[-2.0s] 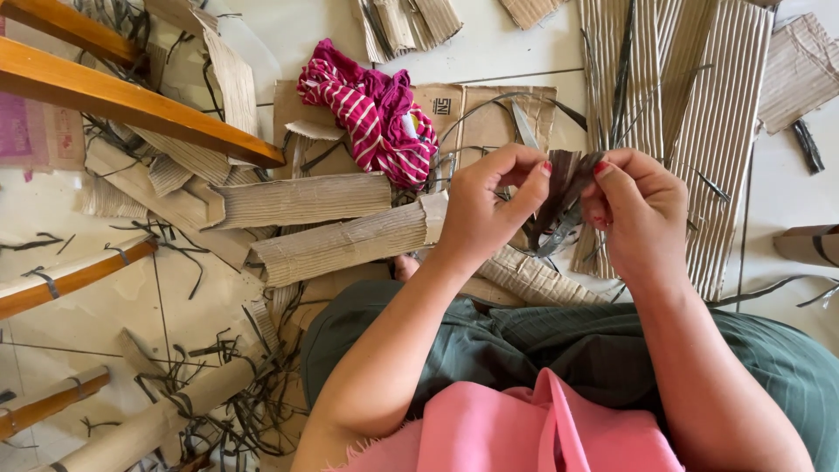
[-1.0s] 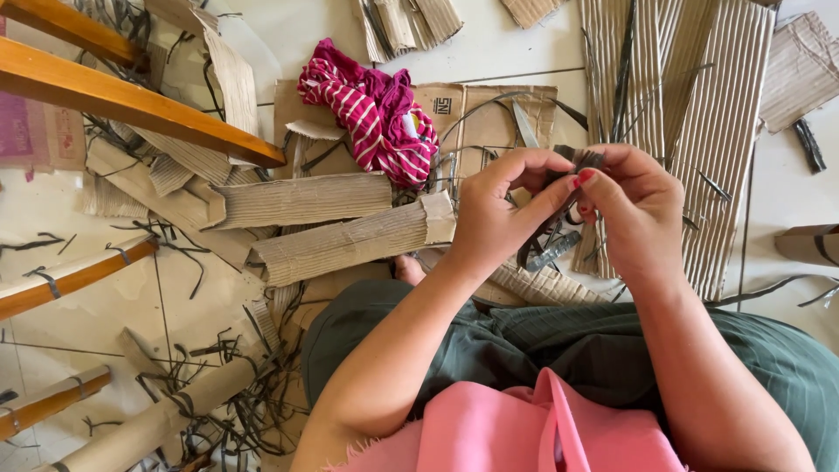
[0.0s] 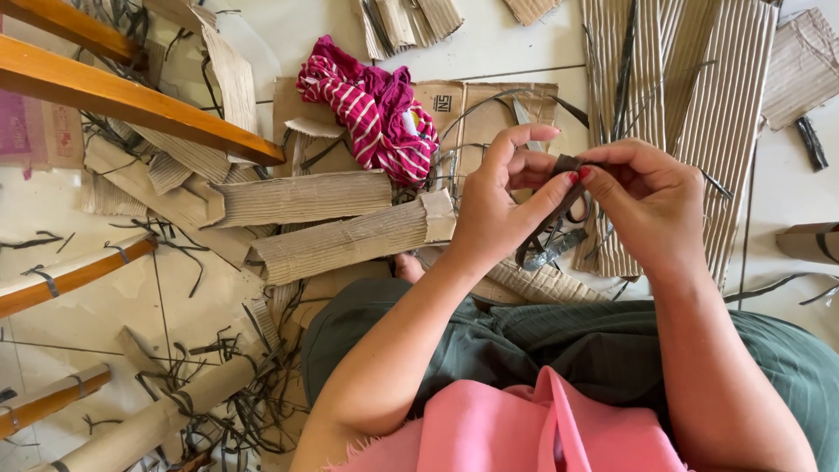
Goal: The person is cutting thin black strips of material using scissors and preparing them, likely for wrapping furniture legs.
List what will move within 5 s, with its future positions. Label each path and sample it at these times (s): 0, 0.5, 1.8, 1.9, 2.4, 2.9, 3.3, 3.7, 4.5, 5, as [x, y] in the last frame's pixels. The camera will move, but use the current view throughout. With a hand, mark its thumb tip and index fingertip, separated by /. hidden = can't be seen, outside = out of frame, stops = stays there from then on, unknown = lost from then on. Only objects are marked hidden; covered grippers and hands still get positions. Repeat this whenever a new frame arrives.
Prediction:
black plastic strip: [561, 194] [561, 192] [601, 124] [595, 122] [545, 161] [589, 164] [664, 167] [585, 173] [584, 201] [594, 160]
black plastic strip: hidden hidden hidden hidden hidden [501, 148] [536, 152] [507, 150] [528, 151] [565, 182]
left hand: [568, 182]/[553, 138] [563, 178]/[546, 136] [555, 207]/[557, 201] [544, 186]/[544, 158] [425, 107]/[443, 148] [523, 144]/[542, 178] [578, 197]/[577, 179] [559, 172]/[554, 191] [569, 188]/[543, 215] [574, 217]/[562, 203]
right hand: [582, 170]/[581, 159] [580, 173]/[575, 176] [630, 148]/[624, 160] [629, 152]/[624, 167] [621, 188]/[639, 218] [628, 149]/[634, 164] [687, 157]/[687, 174] [657, 146]/[610, 174] [572, 177]/[567, 179] [554, 163]/[555, 181]

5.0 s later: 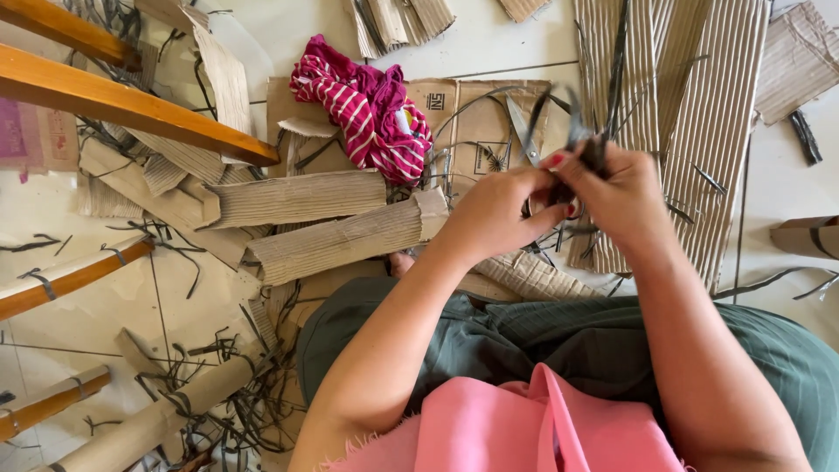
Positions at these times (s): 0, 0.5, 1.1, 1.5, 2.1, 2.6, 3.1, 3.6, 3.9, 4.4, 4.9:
black plastic strip: [587, 155] [720, 52] stops
black plastic strip: [557, 177] [631, 71] [626, 76] stops
black plastic strip: [527, 234] [527, 234] [508, 208] [495, 171] [505, 165] [521, 175] [504, 179] [499, 179] [483, 190] [508, 171] [507, 156]
left hand: [568, 212]/[557, 198] [502, 235]/[505, 207] [470, 216]/[475, 223] [511, 169]/[510, 160] [527, 167]/[524, 163] [538, 185]/[535, 177] [525, 142]/[521, 136] [519, 131]/[537, 147] [534, 146]/[535, 165] [542, 167]/[549, 152] [544, 161]/[549, 135]
right hand: [548, 159]/[550, 177] [598, 158]/[632, 102] [520, 201]/[520, 200] [518, 204]/[516, 209] [533, 174]/[531, 162] [546, 163]/[543, 169] [528, 178]/[528, 184] [513, 188]/[522, 176] [535, 149]/[558, 145] [536, 154]/[549, 149] [545, 150]/[550, 153]

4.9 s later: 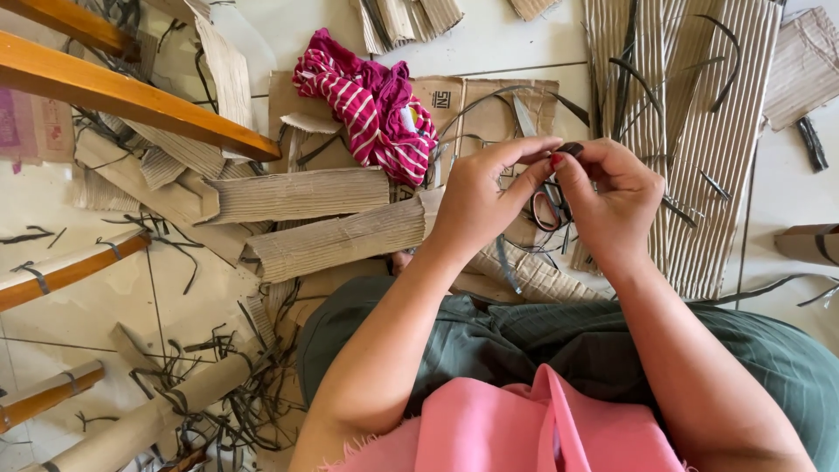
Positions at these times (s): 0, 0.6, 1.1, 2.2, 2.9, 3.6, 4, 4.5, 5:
black plastic strip: [544, 164] [551, 178] [539, 184] [545, 179] [540, 179] [546, 179] [543, 186] [537, 187] [536, 186]
left hand: [556, 164]/[562, 138] [550, 168]/[551, 124] [537, 162]/[529, 105] [550, 171]/[550, 141] [543, 165]/[539, 136] [544, 165]/[540, 138] [537, 157]/[544, 145] [551, 170]/[530, 144] [551, 160]/[545, 140]
right hand: [556, 152]/[561, 155] [579, 147]/[567, 156] [558, 151]/[558, 147] [562, 151]/[555, 146] [551, 162]/[548, 146] [563, 158]/[554, 144] [563, 161]/[567, 138] [550, 167]/[559, 156] [548, 161]/[566, 157]

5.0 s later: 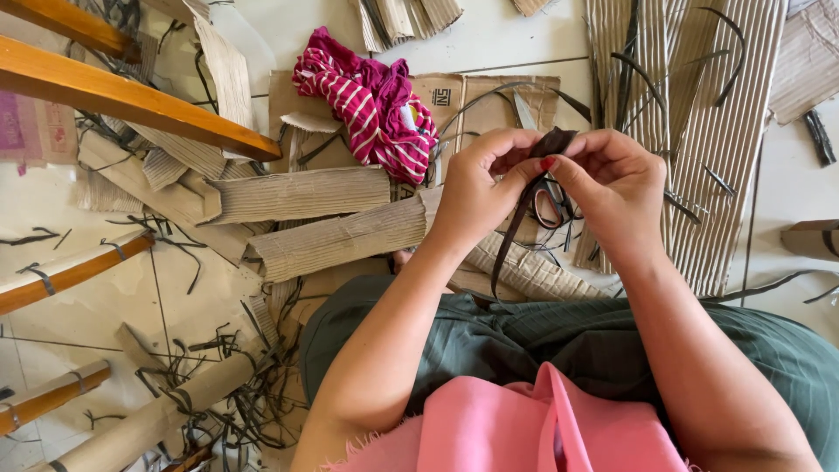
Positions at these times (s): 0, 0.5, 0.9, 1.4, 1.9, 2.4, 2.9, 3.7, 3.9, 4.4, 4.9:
black plastic strip: [535, 184] [539, 178] [542, 181] [554, 178] [554, 182] [556, 178] [557, 179] [540, 179] stops
left hand: [550, 158]/[544, 137] [547, 148]/[546, 137] [545, 148]/[550, 143] [544, 164]/[552, 131] [548, 172]/[544, 125] [549, 168]/[543, 123] [550, 173]/[543, 123] [543, 166]/[531, 118] stops
right hand: [547, 158]/[566, 154] [559, 153]/[574, 152] [566, 152]/[580, 145] [576, 141]/[590, 125] [567, 141]/[589, 143] [564, 144]/[583, 140] [568, 144]/[584, 141] [556, 159]/[551, 149] [549, 158]/[550, 149] [558, 156]/[546, 148] [558, 153]/[547, 147]

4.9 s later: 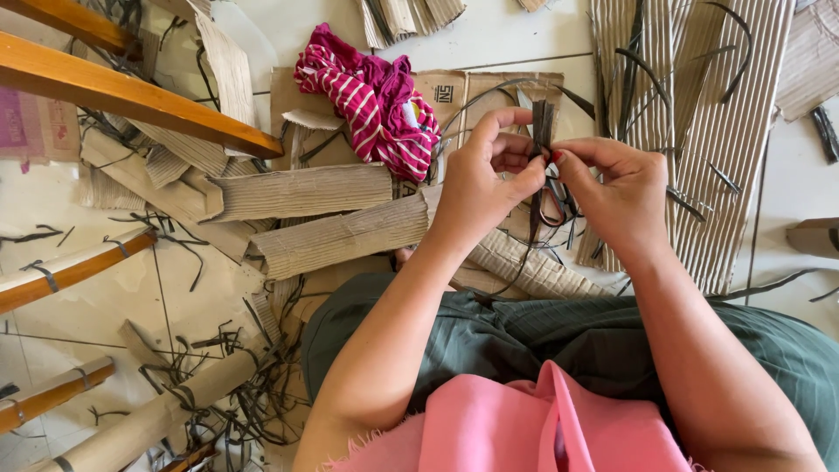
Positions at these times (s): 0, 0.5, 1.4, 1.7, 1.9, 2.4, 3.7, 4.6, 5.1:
black plastic strip: [540, 173] [542, 174] [541, 177] [539, 178] [538, 178] [536, 179] [553, 175] [541, 185] [562, 176]
left hand: [544, 165]/[530, 117] [549, 170]/[540, 122] [556, 165]/[544, 142] [550, 161]/[542, 138] [551, 163]/[543, 137] [552, 159]/[541, 135] [542, 142]/[543, 133] [546, 144]/[535, 108] [546, 147]/[542, 123]
right hand: [561, 150]/[550, 144] [561, 154]/[552, 149] [558, 162]/[552, 160] [559, 163]/[554, 160] [559, 159]/[554, 157] [552, 163]/[548, 163] [570, 142]/[567, 141] [557, 157]/[563, 164] [578, 140]/[576, 156]

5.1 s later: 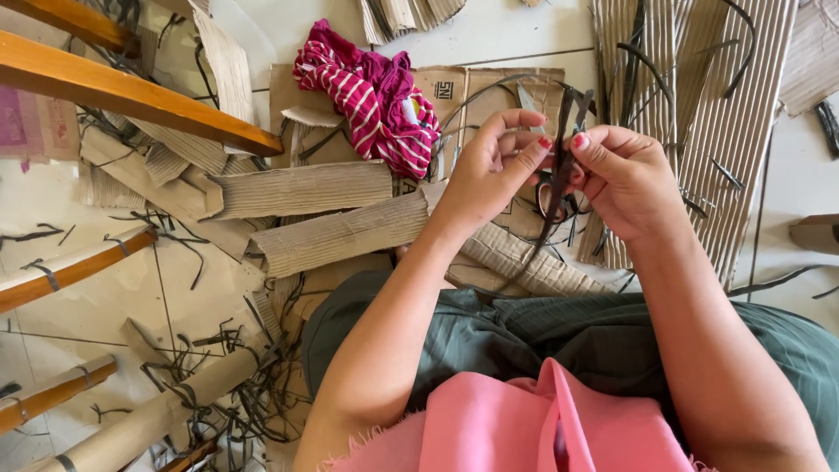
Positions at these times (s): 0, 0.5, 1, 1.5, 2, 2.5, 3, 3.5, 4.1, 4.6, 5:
black plastic strip: [561, 173] [556, 171] [540, 171] [516, 136] [587, 196] [553, 181] [449, 148] [584, 128] [550, 147] [539, 176] [541, 176]
black plastic strip: hidden hidden hidden [564, 163] [613, 109] [616, 108] [581, 134] [602, 98] stops
left hand: [545, 144]/[541, 120] [556, 153]/[548, 139] [530, 137]/[521, 128] [512, 120]/[527, 120] [573, 199]/[566, 208] [541, 191]/[540, 202] [436, 101]/[463, 129] [563, 167]/[579, 170] [562, 151]/[558, 132] [539, 131]/[543, 127] [534, 139]/[537, 127]
right hand: [577, 136]/[576, 153] [565, 140]/[569, 150] [534, 184]/[550, 156] [577, 133]/[574, 131] [605, 115]/[606, 114] [594, 120]/[578, 147] [584, 161]/[592, 166] [626, 120]/[629, 97] [551, 192]/[545, 199] [538, 206]/[534, 211] [545, 174]/[540, 175]

